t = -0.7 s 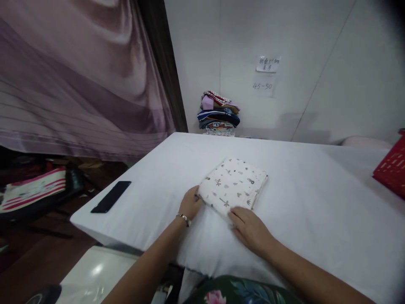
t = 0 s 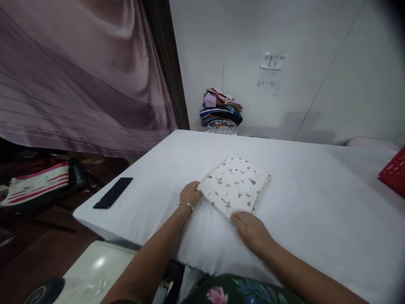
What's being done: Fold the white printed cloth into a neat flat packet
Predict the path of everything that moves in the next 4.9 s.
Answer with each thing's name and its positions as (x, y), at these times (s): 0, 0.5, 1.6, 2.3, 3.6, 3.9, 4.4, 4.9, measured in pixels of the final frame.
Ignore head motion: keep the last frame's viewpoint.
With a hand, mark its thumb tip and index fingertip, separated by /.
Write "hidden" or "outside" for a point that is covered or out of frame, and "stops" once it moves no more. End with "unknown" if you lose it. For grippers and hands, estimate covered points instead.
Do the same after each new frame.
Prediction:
white printed cloth: (234, 185) (233, 186) (232, 187) (231, 188) (231, 187) (225, 173) (225, 172) (225, 175)
right hand: (239, 224)/(230, 219) (237, 228)/(228, 223) (245, 177)/(254, 168) (253, 176)/(260, 168) (262, 173)/(262, 172) (257, 180)/(259, 184) (255, 183)/(253, 180) (260, 177)/(258, 176)

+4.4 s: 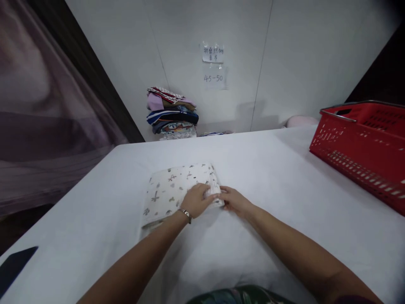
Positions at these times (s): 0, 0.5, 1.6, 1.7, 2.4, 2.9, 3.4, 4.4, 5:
white printed cloth: (180, 193) (183, 195) (183, 193) (183, 194) (183, 194) (185, 193) (188, 195) (188, 196) (184, 199)
left hand: (215, 195)/(211, 189) (219, 180)/(212, 184) (216, 178)/(212, 182) (212, 177)/(210, 179) (206, 181)/(202, 173) (208, 185)/(204, 176) (150, 196)/(147, 193) (152, 205)/(148, 215) (153, 214)/(142, 230)
right hand: (216, 195)/(215, 189) (222, 182)/(220, 182) (216, 169)/(220, 170) (216, 168)/(220, 171) (213, 168)/(219, 172) (218, 184)/(221, 189) (219, 182)/(223, 185) (218, 187)/(224, 189) (224, 201)/(227, 208)

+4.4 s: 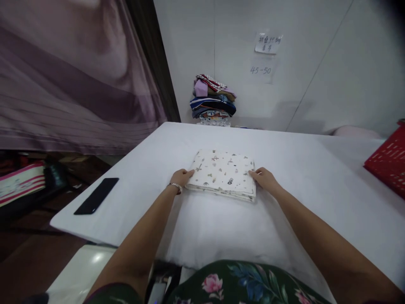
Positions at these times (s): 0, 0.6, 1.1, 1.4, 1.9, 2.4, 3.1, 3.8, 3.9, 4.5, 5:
left hand: (193, 171)/(189, 178) (194, 178)/(185, 187) stops
right hand: (251, 173)/(255, 176) (258, 185)/(259, 192) (254, 192)/(247, 190) (255, 192)/(246, 187) (253, 191)/(247, 191) (258, 192)/(250, 191) (253, 193)/(248, 193) (252, 193)/(249, 194) (252, 195)/(249, 194) (250, 194)/(249, 194) (257, 191)/(257, 193)

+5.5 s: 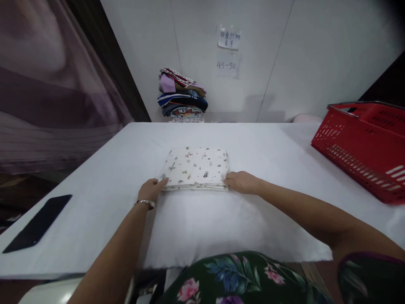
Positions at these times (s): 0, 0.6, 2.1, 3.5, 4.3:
left hand: (167, 179)/(159, 190) (167, 178)/(159, 189) (164, 180)/(160, 189) (183, 174)/(177, 166) (171, 164)/(165, 162)
right hand: (231, 185)/(228, 185) (230, 187)/(231, 187) (228, 193)/(229, 194) (203, 170)/(211, 159) (227, 162)/(232, 159)

